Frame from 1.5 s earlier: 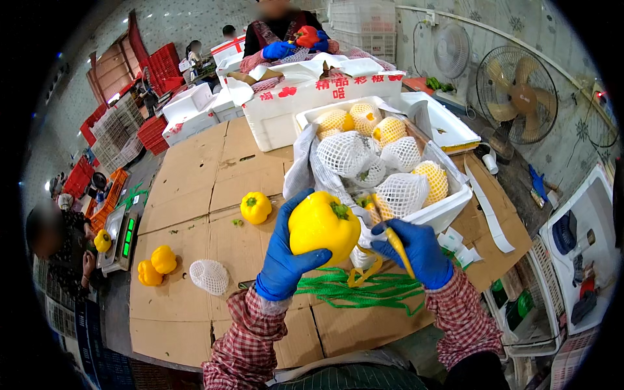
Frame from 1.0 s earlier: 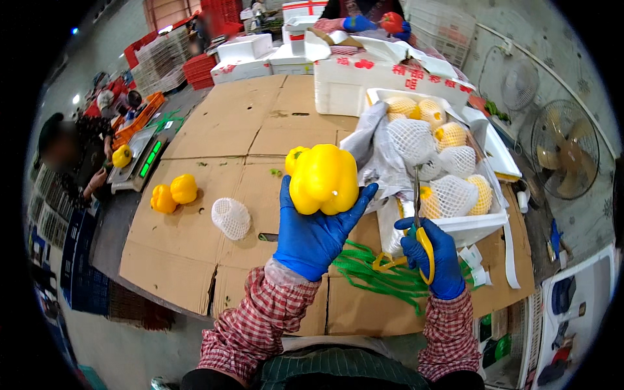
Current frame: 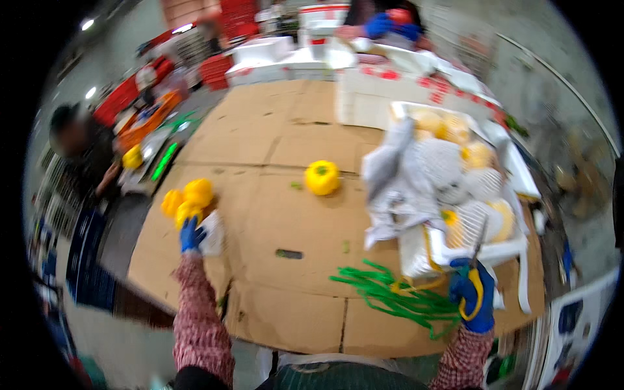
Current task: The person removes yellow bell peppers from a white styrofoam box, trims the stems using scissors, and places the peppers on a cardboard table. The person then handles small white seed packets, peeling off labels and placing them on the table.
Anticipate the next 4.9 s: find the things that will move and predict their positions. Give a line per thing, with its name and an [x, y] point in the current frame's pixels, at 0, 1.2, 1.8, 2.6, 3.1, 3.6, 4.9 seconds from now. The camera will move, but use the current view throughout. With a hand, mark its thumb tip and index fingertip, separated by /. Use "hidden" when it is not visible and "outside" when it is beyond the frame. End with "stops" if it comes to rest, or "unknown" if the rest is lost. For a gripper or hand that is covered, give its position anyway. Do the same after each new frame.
yellow-handled scissors: [474, 276] [504, 296] [502, 288] [489, 244] [503, 244] [488, 235] [492, 260]
yellow bell pepper: [500, 220] [493, 205] [484, 202] [488, 198] [465, 170] [441, 160] [221, 194]
left hand: [193, 217]/[190, 215] [507, 229]/[508, 226] [480, 223]/[481, 180] [480, 225]/[484, 172] [447, 157]/[461, 165] [402, 147]/[447, 152] [208, 192]/[213, 194]
right hand: [459, 278]/[456, 265] [503, 288]/[497, 281] [495, 281]/[504, 272] [481, 245]/[497, 240] [492, 239]/[499, 236] [477, 229]/[493, 211] [484, 253]/[481, 238]

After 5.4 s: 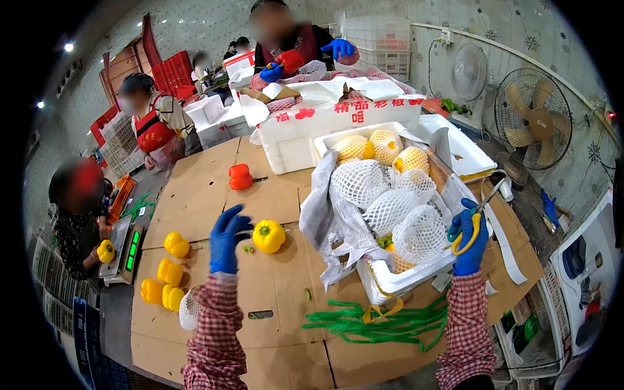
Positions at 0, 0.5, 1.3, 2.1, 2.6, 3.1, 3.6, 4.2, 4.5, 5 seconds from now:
yellow-handled scissors: [474, 219] [462, 226] [429, 222] [434, 221] [439, 218] [453, 207] [425, 180] [439, 175] [462, 170] [449, 165]
yellow bell pepper: [358, 171] [358, 171] hidden [370, 186] [389, 184] [392, 188] [402, 181] [404, 188] [426, 159] [417, 167]
white foam net sleeve: hidden [356, 180] hidden [375, 191] hidden hidden hidden hidden [395, 192] [373, 174]
left hand: [238, 217]/[241, 207] [416, 251]/[414, 230] [366, 158]/[365, 159] [377, 171]/[367, 163] [404, 199]/[389, 184] [404, 207]/[391, 183] [410, 206]/[395, 184] [388, 180]/[391, 177] [388, 194]/[390, 182] [425, 203]/[396, 146]
right hand: [465, 213]/[465, 204] [448, 222]/[453, 213] [431, 227]/[429, 212] [430, 228]/[432, 214] [434, 224]/[435, 213] [447, 208]/[451, 192] [420, 187]/[420, 179] [435, 174]/[433, 163] [438, 172]/[442, 161] [434, 158]/[425, 150]

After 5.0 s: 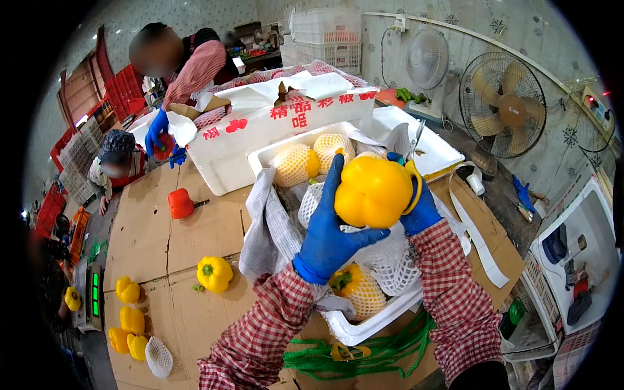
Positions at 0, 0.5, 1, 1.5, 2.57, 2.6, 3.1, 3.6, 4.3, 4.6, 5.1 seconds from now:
yellow-handled scissors: [413, 174] [401, 174] [398, 180] [397, 177] [369, 212] [369, 213] [375, 197] [494, 168] [453, 192] [477, 162] [391, 172]
yellow bell pepper: [372, 192] [366, 203] [361, 206] [348, 202] [319, 195] [319, 195] [358, 209] [476, 146] [443, 200] [449, 201] [449, 201]
yellow bell pepper: [356, 289] [356, 289] [356, 289] [356, 289] [356, 289] [356, 289] [356, 289] [356, 289] [356, 289] [356, 289] [368, 294]
left hand: [387, 234]/[342, 161] [383, 238]/[340, 176] [358, 219]/[333, 179] [344, 204]/[325, 178] [317, 215]/[287, 176] [315, 215]/[286, 177] [353, 235]/[331, 181] [351, 220]/[349, 201] [346, 161]/[340, 136] [342, 161]/[338, 135] [360, 298]/[374, 287]
right hand: [395, 166]/[382, 156] [400, 165]/[382, 160] [396, 164]/[376, 166] [382, 177]/[385, 163] [360, 226]/[364, 204] [360, 226]/[364, 205] [355, 195]/[342, 192] [485, 145]/[484, 141] [444, 184]/[456, 175] [464, 155]/[472, 143] [374, 177]/[378, 159]

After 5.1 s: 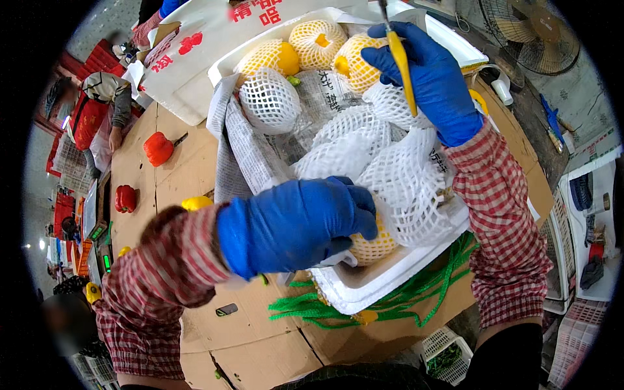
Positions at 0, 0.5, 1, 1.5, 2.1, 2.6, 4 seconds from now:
yellow-handled scissors: [397, 54] [389, 59] [362, 86] [427, 63] [450, 53] [481, 55] [386, 91]
yellow bell pepper: [371, 237] [351, 199] [357, 136] [372, 80] [377, 62] [432, 52] [298, 81]
white foam net sleeve: [373, 244] [356, 212] [358, 141] [366, 83] [365, 65] [371, 76] [371, 76]
left hand: [357, 248]/[378, 231] [336, 185]/[336, 156] [348, 108]/[338, 81] [344, 125]/[337, 103] [305, 89]/[306, 90] [323, 104]/[317, 85] [294, 113]/[266, 65]
right hand: [370, 60]/[376, 38] [373, 73]/[381, 47] [352, 97]/[356, 67] [410, 51]/[425, 32] [425, 46]/[436, 33] [466, 41]/[447, 24] [375, 114]/[379, 66]

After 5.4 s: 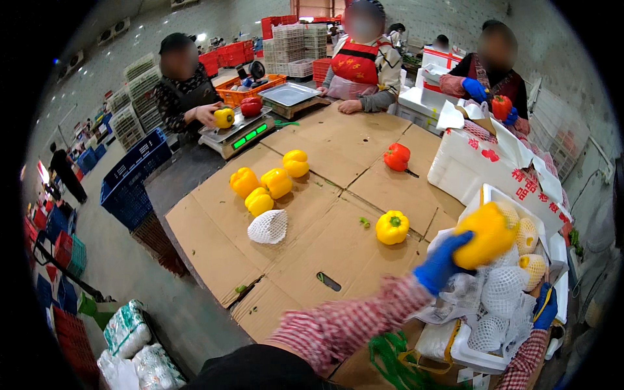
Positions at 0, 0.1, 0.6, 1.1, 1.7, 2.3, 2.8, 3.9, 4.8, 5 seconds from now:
yellow-handled scissors: [544, 299] [551, 300] [531, 339] [355, 339] [390, 364] outside outside [527, 224] [569, 274] [554, 287]
yellow bell pepper: [485, 235] [408, 215] [244, 151] [242, 158] stops
yellow bell pepper: [501, 214] [501, 214] [501, 214] [501, 214] [501, 214] [497, 221] [497, 213] [513, 237] [530, 286] [511, 299]
left hand: [468, 235]/[479, 231] [392, 212]/[407, 209] [246, 146]/[242, 145] [273, 152]/[276, 139] [385, 250]/[405, 240] [500, 224]/[506, 214] [491, 221]/[502, 208] [503, 248]/[518, 226] [523, 331]/[534, 255] [510, 332]/[516, 260]
right hand: [549, 289]/[548, 283] [555, 288]/[554, 281] [536, 321]/[535, 306] [345, 341]/[367, 324] [375, 368]/[398, 354] outside/[509, 383] outside/[515, 389] [525, 226]/[533, 223] [565, 278]/[556, 260] [562, 283]/[550, 263]

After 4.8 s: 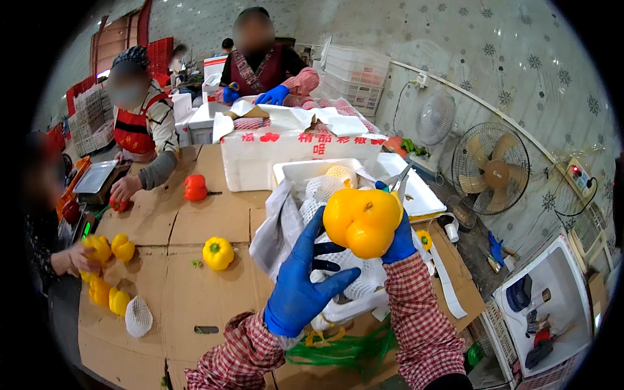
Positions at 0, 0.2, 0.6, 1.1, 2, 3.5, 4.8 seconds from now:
yellow-handled scissors: [398, 188] [382, 211] [358, 239] [416, 330] [455, 254] [467, 293] hidden
yellow bell pepper: [363, 221] [336, 251] [306, 277] [374, 347] [444, 242] stops
left hand: [358, 274]/[322, 209] [333, 289]/[295, 229] [296, 306]/[262, 256] [369, 373]/[364, 315] [392, 371]/[384, 356] [359, 361]/[362, 332] [407, 336]/[402, 328]
right hand: [395, 194]/[373, 187] [388, 203]/[362, 195] [356, 231]/[338, 216] [415, 325]/[410, 311] [457, 243]/[453, 245] [466, 294]/[471, 286] [429, 216]/[427, 214]

